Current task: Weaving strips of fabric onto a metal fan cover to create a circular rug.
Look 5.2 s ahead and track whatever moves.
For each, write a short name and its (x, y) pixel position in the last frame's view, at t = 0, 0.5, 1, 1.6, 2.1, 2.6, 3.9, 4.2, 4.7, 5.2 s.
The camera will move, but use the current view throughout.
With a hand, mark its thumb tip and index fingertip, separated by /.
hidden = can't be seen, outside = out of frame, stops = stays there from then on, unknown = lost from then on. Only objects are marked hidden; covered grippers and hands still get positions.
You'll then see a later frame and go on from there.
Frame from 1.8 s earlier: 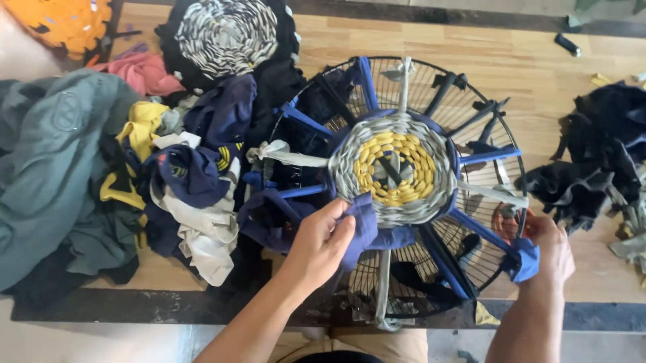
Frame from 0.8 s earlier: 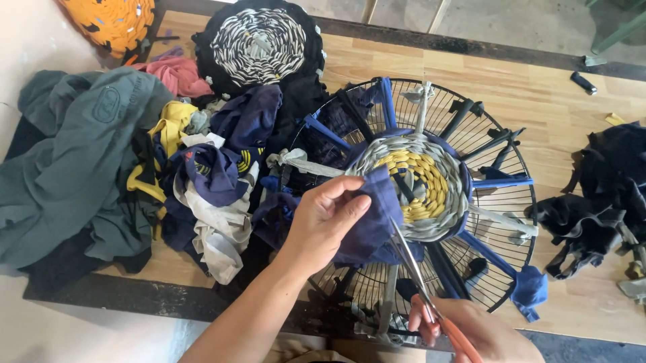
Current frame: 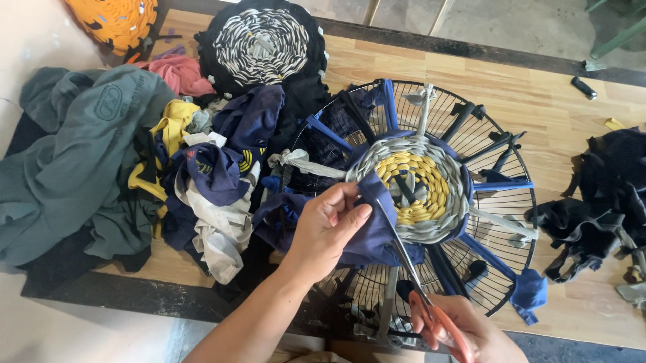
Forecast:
orange-handled scissors: (420, 294) (427, 309) (423, 314) (423, 314) (422, 311) (456, 278) (467, 260) (474, 264) (448, 279) (466, 298)
long navy fabric strip: (369, 224) (363, 236) (363, 256) (360, 259) (366, 263) (378, 281) (329, 250) (321, 248) (318, 253) (316, 252)
left hand: (369, 210)/(371, 201) (363, 221)/(374, 179) (369, 242)/(375, 235) (364, 242)/(368, 231) (375, 249)/(374, 245) (394, 276)/(395, 268) (385, 285)/(388, 272) (386, 301)/(387, 292) (388, 303)/(388, 287) (387, 304)/(381, 302)
right hand: (437, 324)/(420, 331) (452, 331)/(416, 323) (448, 334)/(423, 326) (436, 331)/(418, 330) (439, 336)/(417, 323) (438, 311)/(406, 303) (411, 286)/(411, 270) (414, 286)/(410, 278) (402, 305)/(403, 297) (405, 305)/(408, 289)

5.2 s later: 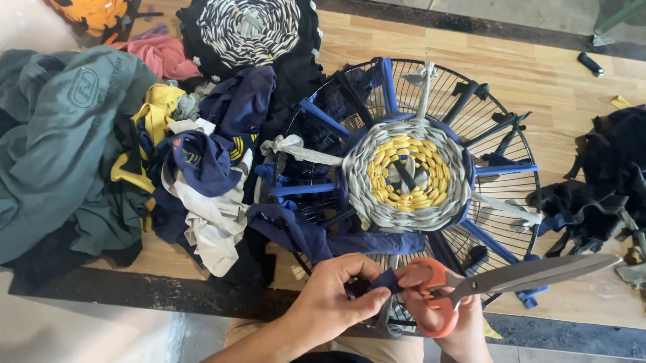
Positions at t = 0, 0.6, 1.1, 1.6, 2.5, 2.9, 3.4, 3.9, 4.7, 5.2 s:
orange-handled scissors: (468, 287) (463, 261) (454, 261) (479, 255) (493, 261) (486, 255) (496, 256) (416, 291) (421, 290) (428, 291)
long navy fabric strip: (313, 243) (308, 239) (304, 237) (305, 238) (306, 236) (307, 236) (307, 237) (347, 226) (354, 239) (355, 236)
left hand: (388, 296)/(381, 294) (388, 279)/(388, 272) (384, 271)/(379, 265) (390, 274)/(384, 266) (401, 271)/(392, 263) (396, 269)/(392, 261) (398, 270)/(391, 267) (374, 226)/(374, 220) (384, 238)/(376, 230) (382, 235)/(373, 228)
right hand: (406, 295)/(408, 279) (396, 299)/(407, 272) (392, 291)/(398, 273) (416, 278)/(416, 265) (418, 280)/(428, 259) (409, 285)/(421, 259) (420, 277)/(422, 263) (418, 331)/(410, 296) (426, 330)/(430, 321) (424, 332)/(422, 312)

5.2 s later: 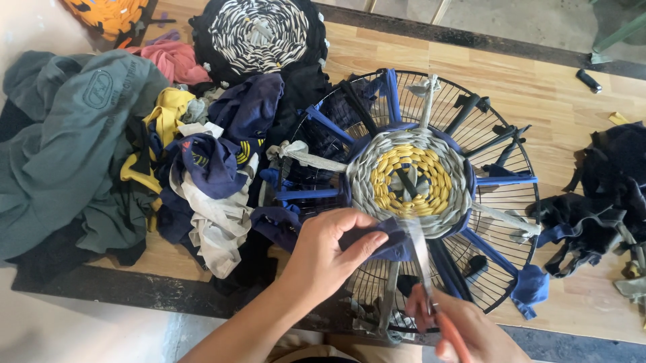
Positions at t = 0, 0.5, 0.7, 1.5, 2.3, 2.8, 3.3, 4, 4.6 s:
orange-handled scissors: (429, 297) (441, 270) (476, 275) (543, 268) (527, 257) (500, 263) (522, 269) (505, 265) (509, 262)
long navy fabric strip: (363, 237) (427, 324) (400, 230) (508, 181) stops
navy fabric tail of the weave: (397, 242) (397, 242) hidden hidden hidden (408, 244) (398, 249) (410, 251) (411, 249)
left hand: (386, 240)/(377, 233) (421, 329)/(425, 314) (347, 205)/(346, 193) (341, 234)/(354, 232) (378, 275)/(382, 266) (416, 260)/(419, 253) (408, 265)/(409, 258) (415, 267)/(416, 249) (412, 264)/(412, 255)
right hand: (425, 338)/(422, 318) (436, 310)/(383, 266) (529, 322)/(486, 269) (493, 246)/(496, 235) (471, 280)/(466, 259) (430, 278)/(447, 265) (445, 261)/(466, 251) (431, 265)/(447, 253) (432, 266)/(445, 251)

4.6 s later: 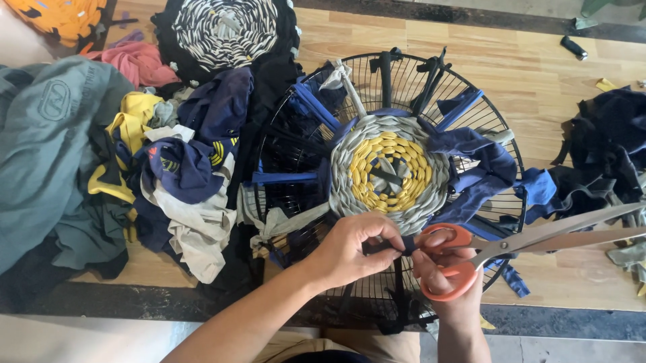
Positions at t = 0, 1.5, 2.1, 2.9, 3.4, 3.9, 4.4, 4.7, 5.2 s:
orange-handled scissors: (497, 248) (491, 251) (491, 241) (436, 268) (439, 270) (440, 271) (589, 221) (542, 224) (533, 225)
long navy fabric strip: (492, 168) (492, 168) (492, 168) (492, 168) (492, 168) (492, 168) (492, 168) (492, 168) (458, 158)
navy fabric tail of the weave: (394, 245) (400, 243) (391, 246) (387, 225) (390, 225) (389, 222) (368, 231) (367, 236) (361, 233)
left hand: (397, 259)/(396, 250) (397, 247)/(394, 239) (406, 265)/(401, 230) (387, 229)/(392, 223) (389, 232)/(390, 228) (388, 231)/(387, 228) (374, 232)/(372, 222) (368, 234)/(367, 230) (357, 234)/(368, 221)
right hand: (420, 258)/(432, 242) (410, 256)/(429, 242) (417, 251)/(428, 246) (427, 310)/(444, 276) (434, 309)/(461, 293) (434, 308)/(460, 294) (553, 229)/(566, 238) (525, 247)/(555, 251) (448, 164)/(460, 145)

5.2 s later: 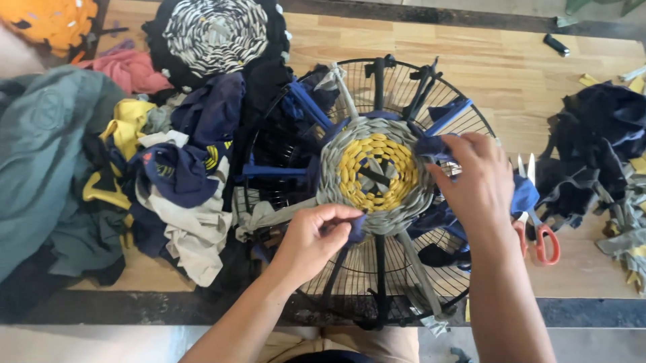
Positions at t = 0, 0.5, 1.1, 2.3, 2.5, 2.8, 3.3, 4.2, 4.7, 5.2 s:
long navy fabric strip: (444, 151) (458, 166) (446, 153) (440, 150) (436, 150) (433, 148) (438, 148) (442, 152) stops
navy fabric tail of the weave: (355, 229) (351, 234) (352, 226) (359, 229) (358, 229) (361, 234) (365, 235) (379, 239) (378, 243) (379, 245)
left hand: (351, 230)/(362, 218) (355, 230)/(353, 231) (348, 221)/(355, 221) (352, 226)/(357, 225) (353, 228)/(357, 229) (359, 235)/(362, 237) (361, 237)/(365, 238) (374, 249)/(370, 234) stops
right hand: (437, 159)/(447, 140) (479, 151)/(493, 132) (441, 195)/(447, 191) (383, 248)/(386, 233) (386, 242)/(396, 241) (390, 260)/(394, 263) (385, 244)/(390, 231) (395, 240)/(405, 222) (397, 239)/(405, 225) (389, 242)/(396, 227)

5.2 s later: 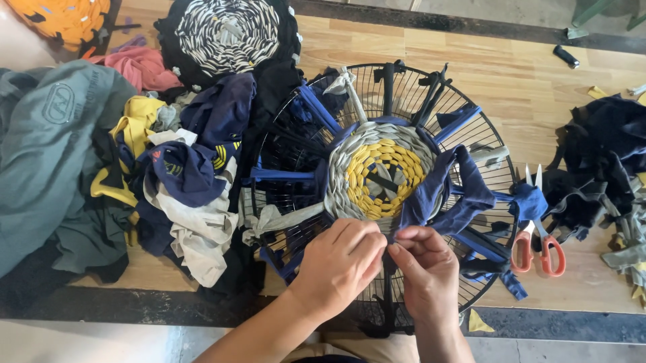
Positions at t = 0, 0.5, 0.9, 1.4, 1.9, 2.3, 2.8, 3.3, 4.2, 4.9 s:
long navy fabric strip: (460, 159) (461, 160) (460, 157) (460, 159) (442, 174) (442, 172) (444, 177) (431, 232) (405, 253) (411, 244)
navy fabric tail of the weave: (388, 250) (366, 239) (374, 253) (373, 251) (371, 253) (379, 257) (375, 262) (342, 241) (375, 259) (368, 265)
left hand: (381, 251)/(380, 241) (347, 232)/(344, 228) (351, 238)/(354, 219) (359, 241)/(356, 239) (361, 238)/(365, 243) (370, 257)/(372, 249) (389, 279)/(380, 255) (320, 228)/(307, 230) (390, 272)/(358, 259) (366, 242)/(357, 231)
right hand: (396, 247)/(404, 233) (402, 244)/(399, 241) (403, 245)/(401, 240) (395, 247)/(395, 244) (389, 254)/(386, 252) (400, 244)/(394, 244) (390, 252)/(385, 251) (503, 240)/(506, 229) (438, 259)/(439, 243) (489, 268)/(500, 238)

